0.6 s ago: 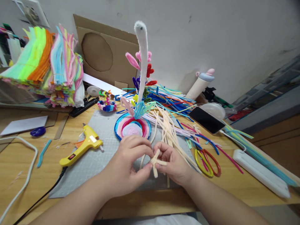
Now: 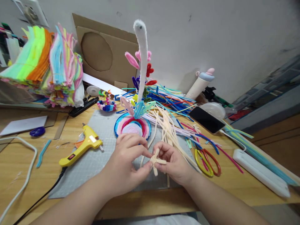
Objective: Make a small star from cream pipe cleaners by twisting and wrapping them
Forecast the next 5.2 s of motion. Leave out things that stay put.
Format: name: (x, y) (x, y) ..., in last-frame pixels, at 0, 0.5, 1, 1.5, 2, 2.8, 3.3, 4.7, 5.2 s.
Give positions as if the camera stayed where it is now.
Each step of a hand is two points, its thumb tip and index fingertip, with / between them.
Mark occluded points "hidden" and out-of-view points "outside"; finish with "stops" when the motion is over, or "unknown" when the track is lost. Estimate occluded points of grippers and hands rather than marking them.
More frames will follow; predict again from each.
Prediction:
small cream pipe cleaner star: (154, 160) (154, 160) (155, 161) (153, 161) (152, 159) (153, 154) (153, 154) (149, 151) (153, 155)
left hand: (150, 160)/(153, 159) (149, 161)/(152, 160) (155, 162)/(151, 159) (157, 163)/(151, 167) (157, 160)/(150, 163) (155, 154)/(150, 156) (156, 153)/(152, 154) (151, 151)/(149, 152) (155, 156)/(152, 156)
right hand: (154, 166)/(156, 155) (154, 166)/(156, 155) (154, 167)/(157, 159) (157, 162)/(157, 161) (154, 161)/(158, 159) (154, 160)/(157, 155) (154, 159)/(158, 156) (157, 160)/(150, 155) (158, 159)/(156, 159)

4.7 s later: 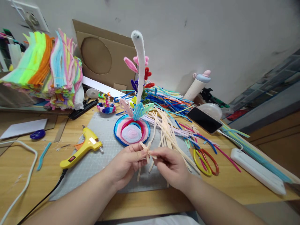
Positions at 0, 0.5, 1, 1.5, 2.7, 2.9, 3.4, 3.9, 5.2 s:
small cream pipe cleaner star: (148, 152) (152, 155) (154, 158) (149, 150) (149, 151) (149, 151) (154, 154) (149, 149) (148, 151)
left hand: (150, 151)/(148, 153) (154, 156)/(151, 156) (155, 158)/(151, 158) (151, 150)/(147, 153) (149, 149)/(149, 151) (150, 151)/(150, 152) (155, 157)/(152, 151) (153, 151)/(150, 151) (153, 153)/(148, 153)
right hand: (156, 160)/(149, 155) (156, 159)/(155, 159) (159, 167)/(156, 166) (154, 162)/(150, 163) (155, 157)/(151, 153) (153, 163)/(151, 155) (157, 155)/(155, 155) (155, 158)/(153, 160) (159, 160)/(152, 158)

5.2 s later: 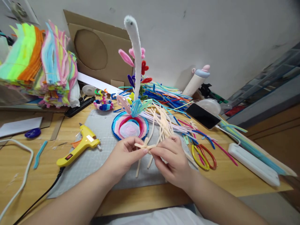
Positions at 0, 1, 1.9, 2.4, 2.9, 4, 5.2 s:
right hand: (156, 156)/(149, 154) (148, 161)/(146, 163) (150, 155)/(147, 159) (153, 155)/(147, 160) (156, 155)/(150, 156) (149, 155)/(150, 159) (151, 155)/(151, 158)

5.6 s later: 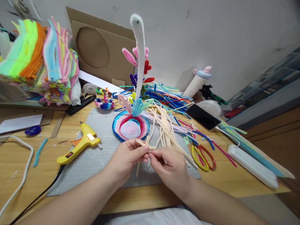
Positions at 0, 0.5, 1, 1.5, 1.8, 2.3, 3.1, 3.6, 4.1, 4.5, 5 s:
small cream pipe cleaner star: (147, 148) (150, 158) (148, 148) (149, 148) (149, 151) (148, 149) (150, 156) (147, 156) (147, 153) (148, 151) (148, 149)
left hand: (152, 146)/(147, 149) (155, 159)/(150, 161) (152, 147)/(148, 153) (153, 149)/(148, 151) (152, 150)/(149, 155) (152, 151)/(149, 155) (153, 157)/(149, 160) (152, 158)/(149, 158) (150, 155)/(149, 154) (150, 148)/(148, 154) (152, 150)/(148, 150)
right hand: (152, 155)/(151, 160) (153, 156)/(154, 158) (152, 153)/(152, 155) (151, 150)/(151, 156) (155, 158)/(149, 154) (153, 158)/(149, 155) (154, 157)/(152, 158) (151, 158)/(152, 157) (151, 154)/(151, 154) (157, 156)/(152, 159) (153, 152)/(152, 151)

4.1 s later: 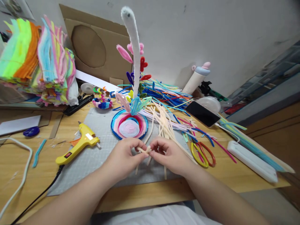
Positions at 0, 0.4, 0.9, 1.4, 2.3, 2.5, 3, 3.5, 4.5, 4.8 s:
small cream pipe cleaner star: (146, 152) (146, 149) (146, 147) (146, 149) (149, 151) (147, 154) (138, 144) (134, 138) (134, 140) (137, 141)
long cream pipe cleaner: (149, 137) (149, 137) (149, 137) (149, 137) (149, 137) (149, 137) (149, 137) (149, 133) (139, 140) (142, 140)
left hand: (148, 153)/(147, 152) (148, 146)/(146, 152) (150, 148)/(146, 149) (149, 148)/(148, 148) (152, 154)/(150, 148) (149, 156)/(147, 155) (139, 140)/(137, 141) (135, 135)/(133, 136) (137, 139)/(134, 141) (142, 141)/(136, 143)
right hand: (150, 152)/(149, 152) (156, 154)/(151, 158) (151, 150)/(150, 150) (151, 151)/(148, 153) (151, 150)/(150, 152) (149, 151)/(149, 155) (154, 133)/(152, 139) (139, 157)/(138, 157) (140, 141)/(138, 140) (143, 143)/(141, 142)

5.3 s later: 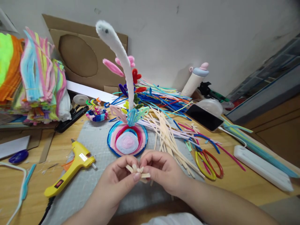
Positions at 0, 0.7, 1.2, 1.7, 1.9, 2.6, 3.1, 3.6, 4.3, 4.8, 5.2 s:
small cream pipe cleaner star: (138, 173) (139, 170) (139, 169) (139, 169) (140, 170) (140, 168) (140, 167) (142, 164) (134, 161) stops
long cream pipe cleaner: (144, 172) (144, 170) (144, 169) (145, 169) (145, 169) (154, 178) (152, 179) (156, 174) hidden hidden hidden
left hand: (145, 172)/(139, 173) (142, 171)/(138, 168) (141, 170)/(137, 168) (140, 171)/(136, 168) (141, 171)/(137, 168) (141, 170)/(137, 165) (140, 167)/(138, 163) (140, 168)/(140, 167) (136, 166)/(136, 165) (134, 162)/(131, 162) (134, 162)/(131, 161)
right hand: (143, 170)/(143, 172) (144, 168)/(143, 166) (144, 169)/(142, 167) (144, 170)/(141, 164) (144, 170)/(143, 167) (143, 162)/(142, 164) (143, 162)/(141, 162) (140, 159)/(141, 161) (132, 164)/(132, 160) (133, 161)/(138, 161) (135, 159)/(135, 162)

